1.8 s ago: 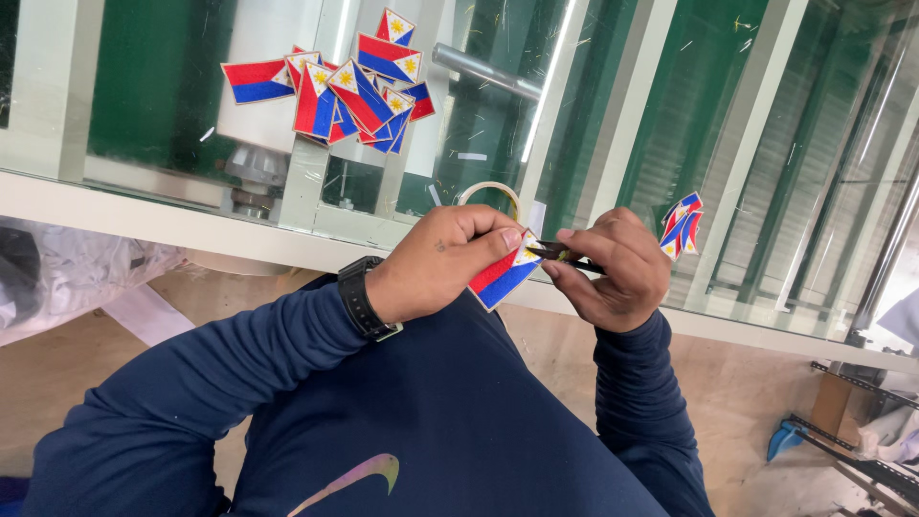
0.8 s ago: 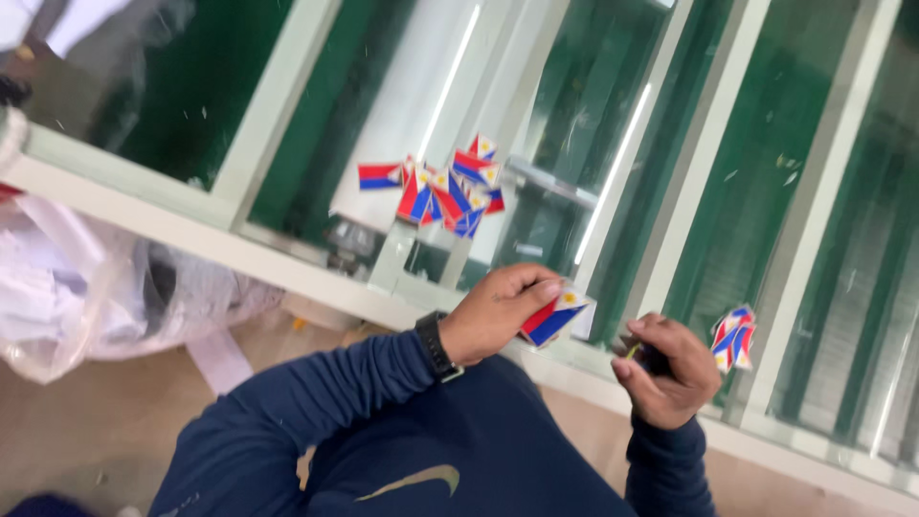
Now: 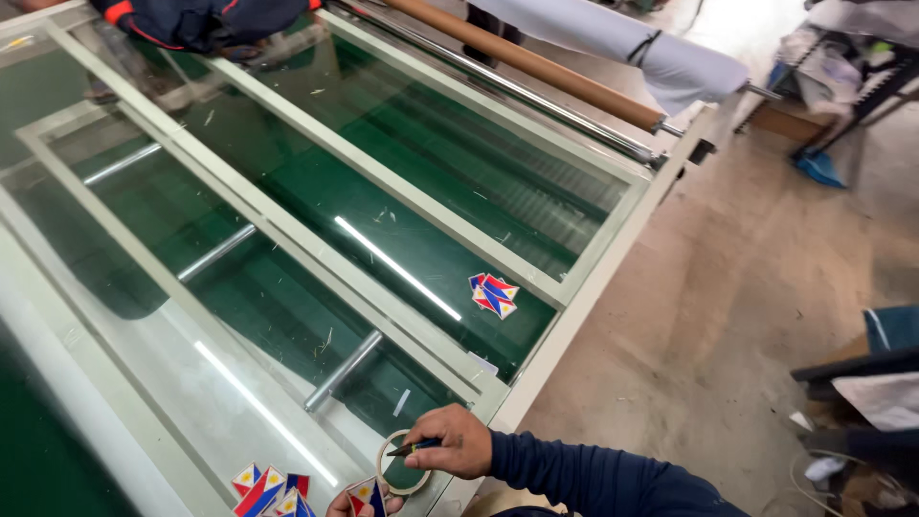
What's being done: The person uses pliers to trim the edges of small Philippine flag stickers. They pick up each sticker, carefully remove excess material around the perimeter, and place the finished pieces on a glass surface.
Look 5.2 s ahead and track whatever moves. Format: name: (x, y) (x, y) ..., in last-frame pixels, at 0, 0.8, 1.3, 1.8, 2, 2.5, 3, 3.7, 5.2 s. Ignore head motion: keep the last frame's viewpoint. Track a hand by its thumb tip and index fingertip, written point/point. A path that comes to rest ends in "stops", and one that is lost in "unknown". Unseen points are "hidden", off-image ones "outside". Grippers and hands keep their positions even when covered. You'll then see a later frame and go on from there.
black thread snips: (414, 448) (405, 432) (370, 474) (361, 473) (364, 468) (368, 464) (375, 461) (375, 458) (376, 468)
Philippine flag patch: (366, 498) (324, 473) (333, 511) (331, 507) (334, 502) (337, 498) (339, 505) (341, 505) (352, 501)
left hand: (381, 447)/(382, 432) (329, 483)/(325, 464) outside/(324, 491) outside/(317, 482) (343, 511)/(321, 475) (346, 506)/(325, 471) (349, 510)/(334, 475) (321, 504)/(346, 485) (330, 497)/(356, 487)
right hand: (412, 467)/(406, 452) (402, 449)/(389, 425) (371, 479)/(355, 454) (366, 474)/(348, 459) (368, 471)/(354, 455) (372, 466)/(358, 446) (375, 477)/(366, 445) (372, 471)/(364, 439) (375, 472)/(367, 456)

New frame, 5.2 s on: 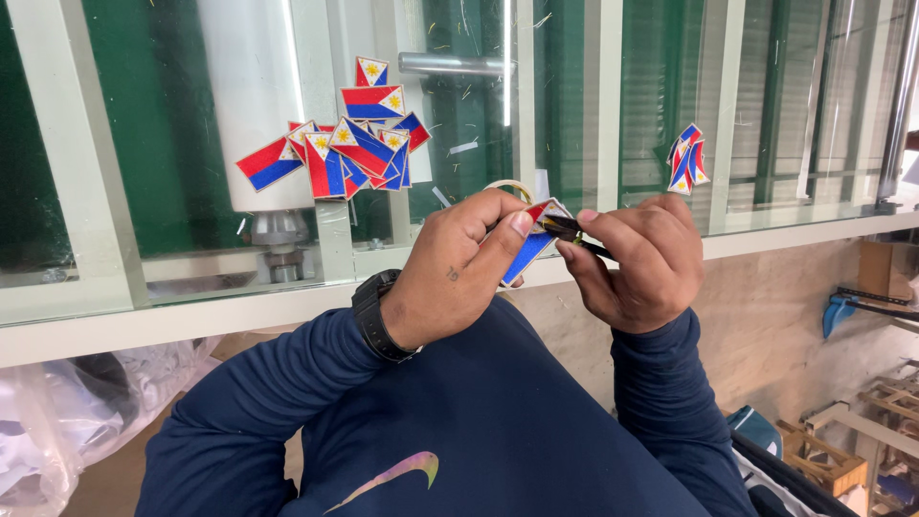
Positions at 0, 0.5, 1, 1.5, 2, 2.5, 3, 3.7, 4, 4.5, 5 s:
black thread snips: (576, 234) (570, 237) (560, 239) (561, 241) (564, 254) (559, 244) (561, 242) (584, 227) (624, 215) (549, 211) (565, 195)
Philippine flag patch: (531, 238) (521, 238) (516, 237) (515, 240) (516, 228) (522, 232) (526, 236) (523, 236) (493, 219) (480, 228) (489, 219)
left hand: (522, 215)/(537, 228) (510, 213)/(524, 227) (507, 210)/(517, 226) (506, 211)/(523, 233) (498, 208)/(520, 220) (503, 216)/(528, 219) (507, 220)/(533, 227) (503, 216)/(531, 230) (480, 206)/(498, 207) (457, 200)/(478, 203) (391, 156)/(399, 128)
right hand: (561, 233)/(588, 217) (551, 240)/(583, 213) (545, 238)/(574, 219) (537, 243)/(574, 221) (545, 258)/(576, 230) (539, 250)/(572, 223) (545, 247)/(572, 220) (562, 227)/(590, 205) (564, 219)/(592, 168) (511, 209)/(515, 207) (535, 209)/(532, 207)

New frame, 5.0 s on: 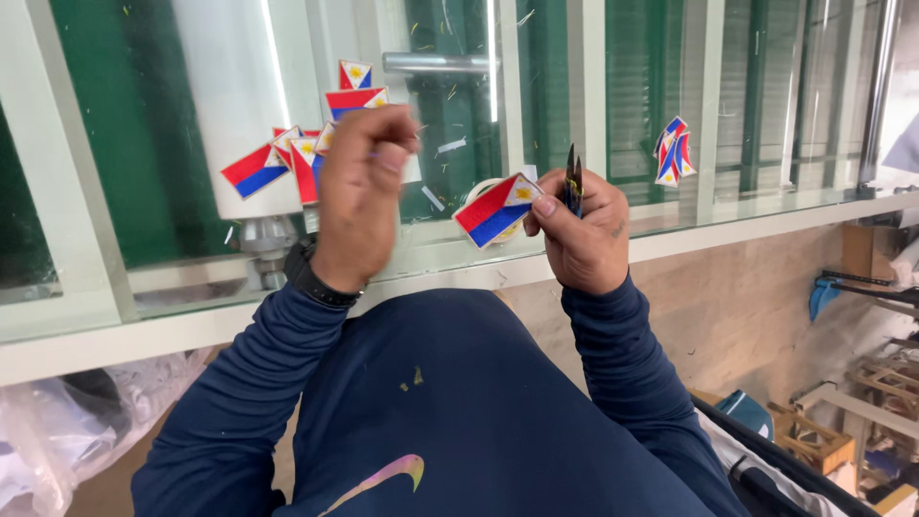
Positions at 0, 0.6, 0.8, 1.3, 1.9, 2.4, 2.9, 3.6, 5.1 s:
black thread snips: (573, 184) (569, 208) (585, 187) (560, 231) (541, 232) (588, 211) (547, 222) (688, 264) (556, 191)
Philippine flag patch: (497, 210) (501, 235) (502, 230) (487, 232) (494, 241) (490, 228) (497, 237) (659, 242) (701, 140)
left hand: (402, 147)/(408, 118) (504, 217)/(509, 213) (500, 216)/(500, 212) (481, 211)/(493, 205) (495, 223)/(507, 216) (467, 242)/(483, 247) (469, 249)/(483, 256) (462, 233)/(476, 217) (472, 197)/(467, 180)
right hand: (544, 198)/(540, 197) (538, 230)/(541, 200) (549, 193)/(553, 196) (550, 245)/(548, 222) (525, 241)/(530, 217) (609, 220)/(567, 198) (516, 242)/(510, 215) (658, 256)/(661, 247) (542, 193)/(547, 172)

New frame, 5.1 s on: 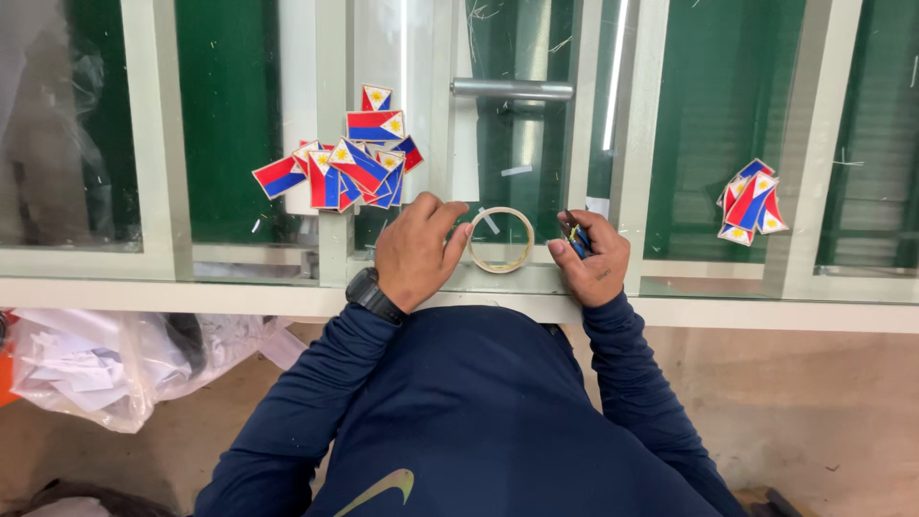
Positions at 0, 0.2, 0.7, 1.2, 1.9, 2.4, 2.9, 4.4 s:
black thread snips: (574, 236) (575, 228) (598, 212) (512, 189) (521, 206) (586, 197) (581, 225) (583, 270)
Philippine flag patch: (359, 167) (359, 167) (372, 186) (461, 201) (484, 221) (485, 228) (490, 245) (518, 276)
left hand: (468, 231)/(466, 213) (395, 184)/(378, 156) (347, 174)/(333, 154) (353, 167)/(368, 156) (478, 226)/(469, 174) (478, 237)/(473, 191) (485, 254)/(485, 210) (503, 267)/(530, 266)
right hand: (554, 236)/(569, 213) (555, 224)/(567, 198) (579, 210)/(578, 188) (482, 201)/(486, 220) (493, 220)/(501, 210) (556, 209)/(552, 196) (543, 208)/(548, 209) (568, 279)/(585, 244)

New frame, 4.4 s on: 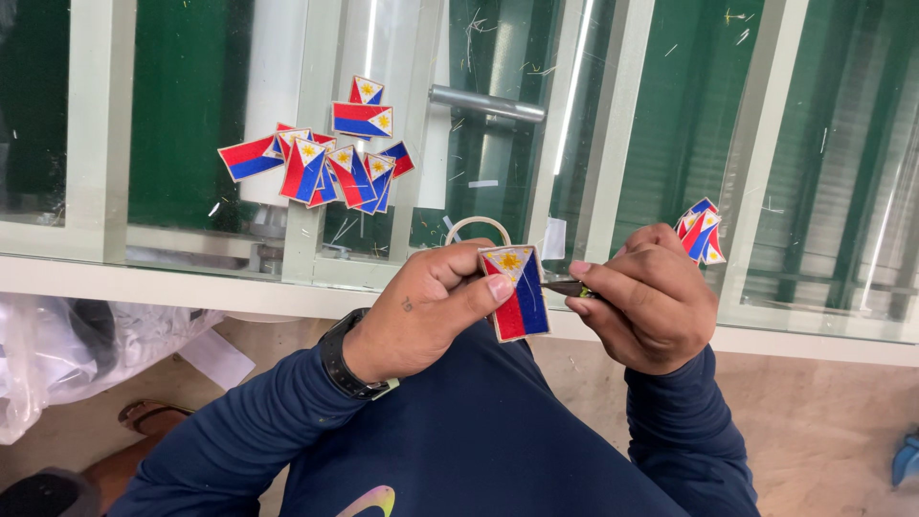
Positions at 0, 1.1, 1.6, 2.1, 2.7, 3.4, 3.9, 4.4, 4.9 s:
black thread snips: (577, 290) (637, 198) (662, 200) (546, 271) (535, 263) (535, 260) (536, 252) (527, 246) (529, 247)
Philippine flag patch: (514, 292) (569, 228) (497, 261) (489, 259) (501, 264) stops
left hand: (504, 282)/(525, 283) (486, 246)/(496, 227) (487, 241)/(494, 232) (482, 244)/(489, 226) (491, 251)/(502, 238) stops
right hand: (561, 297)/(583, 266) (591, 191)/(586, 197) (626, 194)/(602, 201) (537, 284)/(539, 249) (529, 273)/(527, 245) (530, 275)/(530, 242) (527, 261)/(528, 235) (521, 260)/(521, 230) (522, 261)/(523, 230)

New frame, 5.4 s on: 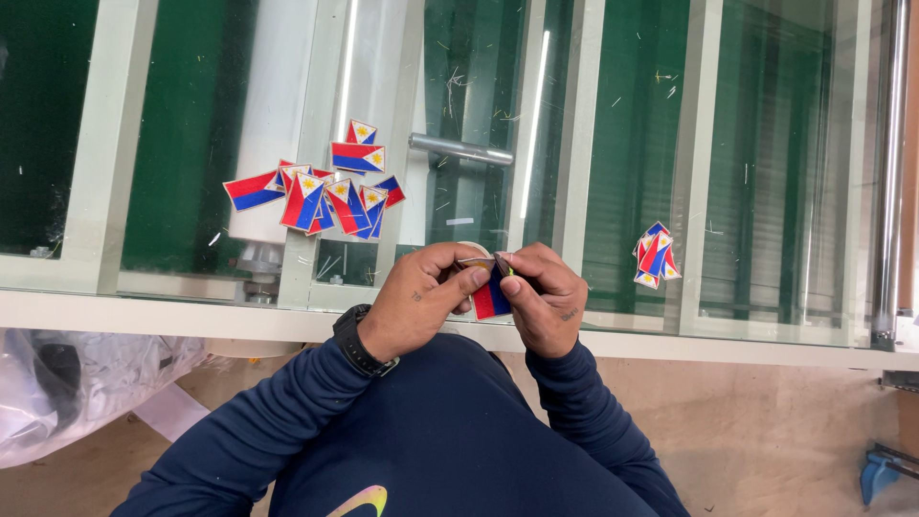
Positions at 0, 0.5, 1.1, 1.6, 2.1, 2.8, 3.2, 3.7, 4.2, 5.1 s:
black thread snips: (510, 270) (510, 268) (533, 234) (527, 251) (508, 297) (505, 295) (510, 299) (512, 301) (526, 296) (524, 293)
Philippine flag patch: (487, 287) (477, 290) (457, 287) (460, 286) (466, 293) (469, 307) stops
left hand: (481, 271)/(494, 265) (476, 275)/(484, 260) (450, 277)/(449, 248) (452, 276)/(455, 272) (457, 279)/(457, 281) (462, 292)/(460, 299) (464, 291)/(465, 299) (467, 293)/(467, 301) (468, 289)/(468, 290) (471, 295)/(471, 294)
right hand: (505, 281)/(502, 257) (511, 275)/(506, 257) (506, 244)/(499, 230) (509, 243)/(494, 254) (495, 304)/(514, 277) (489, 305)/(509, 275) (494, 310)/(515, 279) (500, 307)/(518, 286) (510, 301)/(529, 275) (504, 297)/(528, 272)

